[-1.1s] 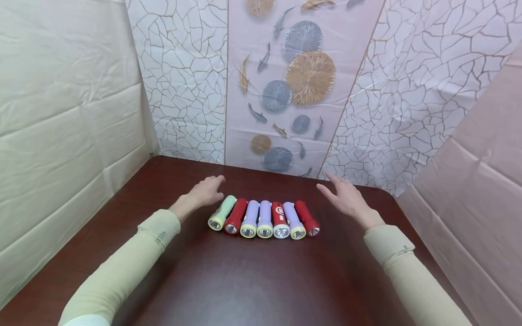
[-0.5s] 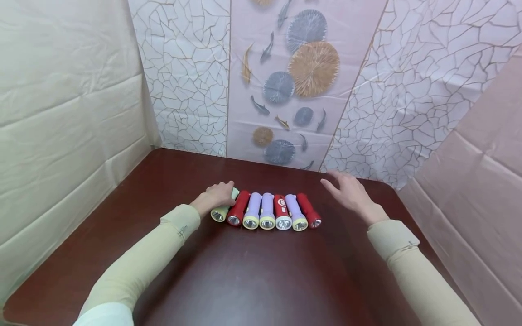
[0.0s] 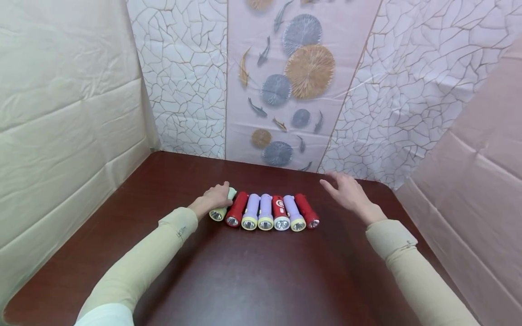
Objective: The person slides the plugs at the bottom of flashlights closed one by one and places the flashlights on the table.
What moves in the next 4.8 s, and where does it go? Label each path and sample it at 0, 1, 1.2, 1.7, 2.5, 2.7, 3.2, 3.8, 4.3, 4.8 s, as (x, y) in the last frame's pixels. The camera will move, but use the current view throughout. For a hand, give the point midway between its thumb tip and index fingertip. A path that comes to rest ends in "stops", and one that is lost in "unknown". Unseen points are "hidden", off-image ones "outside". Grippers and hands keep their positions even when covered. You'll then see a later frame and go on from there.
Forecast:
light green flashlight: (223, 204) (230, 188) (233, 188) (241, 187) (249, 189) (252, 191) (259, 192) (263, 192) (260, 194) (261, 196)
left hand: (235, 194) (240, 178) (243, 176) (253, 175) (262, 178) (265, 180) (272, 184) (275, 187) (272, 188) (273, 192)
right hand: (328, 177) (328, 179) (327, 179) (318, 178) (304, 180) (301, 181) (293, 184) (284, 187) (282, 189) (280, 191)

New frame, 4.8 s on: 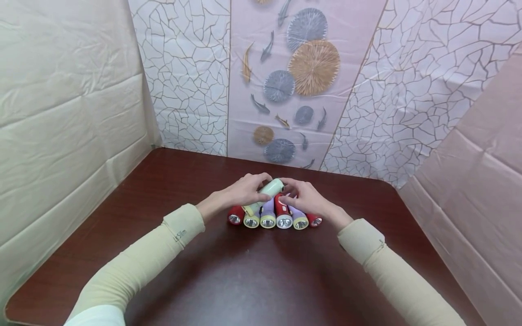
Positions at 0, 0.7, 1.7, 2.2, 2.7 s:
light green flashlight: (264, 195) (265, 194) (265, 190) (265, 188) (239, 189)
left hand: (277, 190) (276, 189) (276, 184) (274, 180) (255, 176)
right hand: (283, 189) (283, 190) (286, 185) (291, 182) (301, 182)

